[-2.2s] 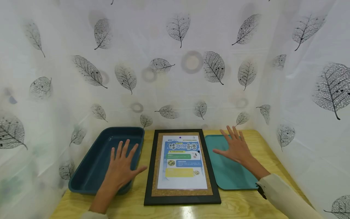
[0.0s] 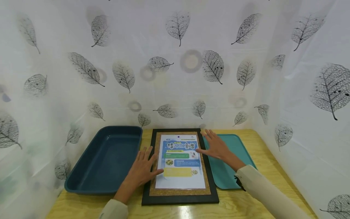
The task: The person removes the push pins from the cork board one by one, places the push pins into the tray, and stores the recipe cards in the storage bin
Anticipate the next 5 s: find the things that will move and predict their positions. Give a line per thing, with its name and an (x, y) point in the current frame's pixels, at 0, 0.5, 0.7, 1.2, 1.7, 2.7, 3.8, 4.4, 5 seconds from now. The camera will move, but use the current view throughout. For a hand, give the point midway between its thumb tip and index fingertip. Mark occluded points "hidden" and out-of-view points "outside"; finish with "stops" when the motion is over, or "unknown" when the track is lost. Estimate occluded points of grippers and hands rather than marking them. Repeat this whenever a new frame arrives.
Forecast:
right hand: (199, 142) (196, 141) (196, 141) (194, 142) (194, 142) (192, 142) (187, 141) (185, 140) (182, 139)

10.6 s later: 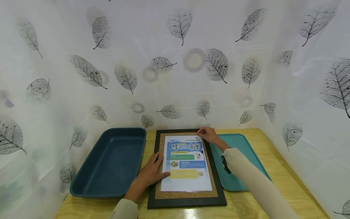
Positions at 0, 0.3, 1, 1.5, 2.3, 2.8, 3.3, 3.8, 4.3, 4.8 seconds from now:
dark push pin: (197, 133) (203, 133) (209, 136) (211, 137) (211, 137) hidden hidden hidden hidden hidden
right hand: (198, 135) (203, 135) (210, 137) (212, 139) (211, 138) (209, 138) (203, 137) (199, 137) stops

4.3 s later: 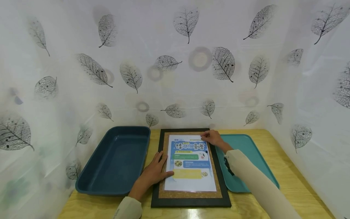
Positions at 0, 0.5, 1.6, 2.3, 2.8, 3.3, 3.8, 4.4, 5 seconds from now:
white push pin: (201, 137) (201, 137) (201, 137) (201, 136) (201, 136) (203, 136) (205, 135) (212, 135) (216, 138)
right hand: (201, 138) (201, 138) (202, 138) (202, 138) (202, 138) (203, 136) (204, 136) (212, 136) (216, 140)

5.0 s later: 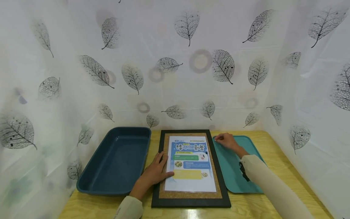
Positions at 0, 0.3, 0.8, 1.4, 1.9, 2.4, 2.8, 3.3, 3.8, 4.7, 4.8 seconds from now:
right hand: (216, 141) (216, 142) (217, 144) (216, 144) (216, 144) (212, 147) (208, 150) (206, 152) stops

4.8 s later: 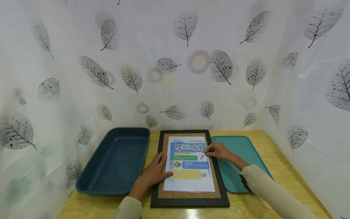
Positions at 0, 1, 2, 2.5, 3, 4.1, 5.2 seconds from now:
dark push pin: (205, 153) (206, 153) (207, 151) (210, 148) (215, 145) (216, 148) hidden
right hand: (205, 154) (205, 155) (207, 152) (210, 149) (215, 147) (217, 150) (211, 150)

